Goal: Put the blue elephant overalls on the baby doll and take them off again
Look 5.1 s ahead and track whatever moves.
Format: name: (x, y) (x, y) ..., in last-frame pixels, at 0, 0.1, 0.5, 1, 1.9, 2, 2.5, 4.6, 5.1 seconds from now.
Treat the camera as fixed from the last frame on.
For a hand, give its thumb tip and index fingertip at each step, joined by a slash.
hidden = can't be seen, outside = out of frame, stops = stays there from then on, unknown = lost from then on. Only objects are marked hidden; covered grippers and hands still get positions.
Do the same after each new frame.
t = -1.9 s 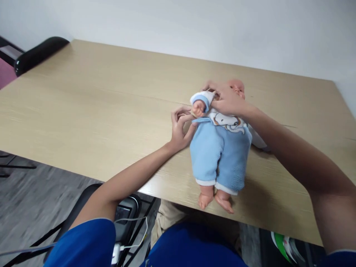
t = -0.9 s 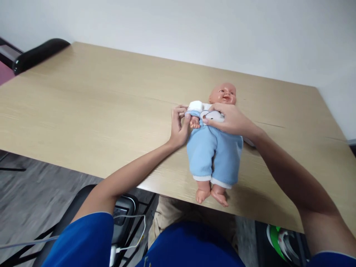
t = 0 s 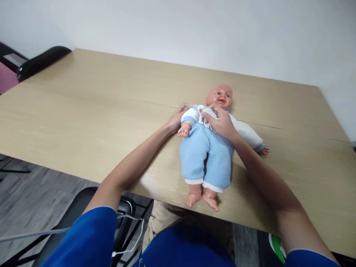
left hand: (193, 104)/(188, 109) (195, 106)/(189, 110) (200, 110)/(195, 108) (207, 104)/(203, 106) (185, 129)/(189, 122) (185, 125)/(187, 122) (215, 114)/(218, 109) (232, 119)/(228, 118) (228, 117)/(228, 113)
right hand: (200, 113)/(205, 116) (201, 112)/(206, 115) (202, 109)/(210, 114) (206, 106)/(207, 109) (212, 115)/(218, 119) (213, 114)/(217, 118) (242, 141)/(244, 127) unknown

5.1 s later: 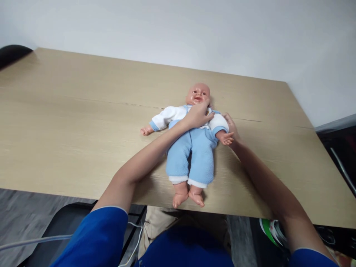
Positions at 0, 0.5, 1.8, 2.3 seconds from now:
left hand: (211, 114)/(211, 110) (208, 110)/(212, 107) (186, 120)/(182, 116) (174, 122)/(168, 127)

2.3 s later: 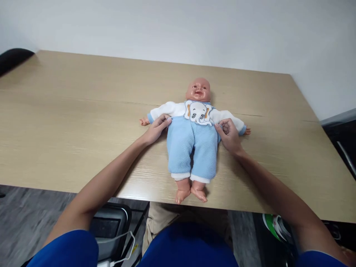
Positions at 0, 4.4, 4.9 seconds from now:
right hand: (214, 124)/(219, 127) (192, 135)/(201, 136) (209, 144)/(221, 149)

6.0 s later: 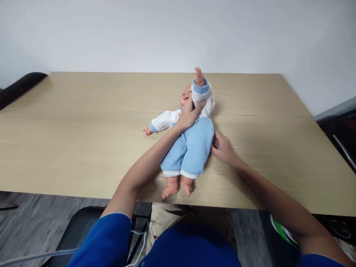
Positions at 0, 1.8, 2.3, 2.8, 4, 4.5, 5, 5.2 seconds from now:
baby doll in white clothes: (192, 129) (219, 167) outside (185, 255) (188, 250) (188, 244) (187, 248) (190, 249)
blue elephant overalls: (191, 145) (223, 199) (234, 251) (218, 235) (212, 244) (211, 233) (219, 236) (223, 239)
left hand: (206, 100)/(204, 95) (191, 175)/(183, 160) unknown
right hand: (206, 146)/(211, 142) (247, 192)/(266, 146) outside outside (199, 229)/(189, 215) (176, 213)/(179, 210) (198, 199)/(203, 202) (208, 202)/(214, 204)

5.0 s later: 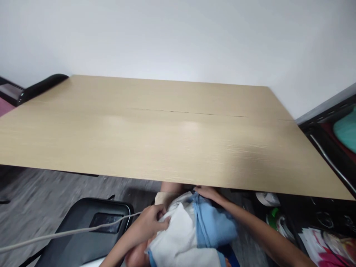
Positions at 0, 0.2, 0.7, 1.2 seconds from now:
blue elephant overalls: (214, 224) (218, 227) (218, 231) (216, 231)
right hand: (195, 191)/(200, 192) (204, 194)/(210, 195) (209, 197)/(216, 200) (218, 201)/(219, 205)

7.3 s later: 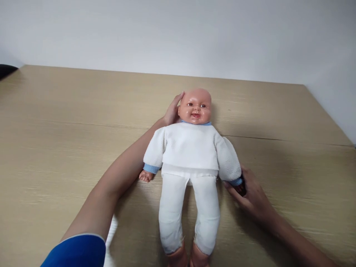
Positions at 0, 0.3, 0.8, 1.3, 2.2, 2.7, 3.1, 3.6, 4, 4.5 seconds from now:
left hand: (182, 88)/(198, 101) (184, 90)/(198, 103) (182, 87)/(197, 98) (185, 86)/(197, 101) (185, 86)/(198, 102) (186, 87)/(196, 101) (185, 88)/(193, 103) (216, 113)/(208, 119) outside (211, 258)/(207, 239)
right hand: (225, 181)/(228, 166) (226, 181)/(228, 167) (226, 182)/(228, 168) (226, 182)/(227, 167) (226, 182)/(228, 167) (227, 182)/(228, 167) (224, 181)/(228, 166) (227, 171)/(239, 149) outside (245, 254)/(243, 242)

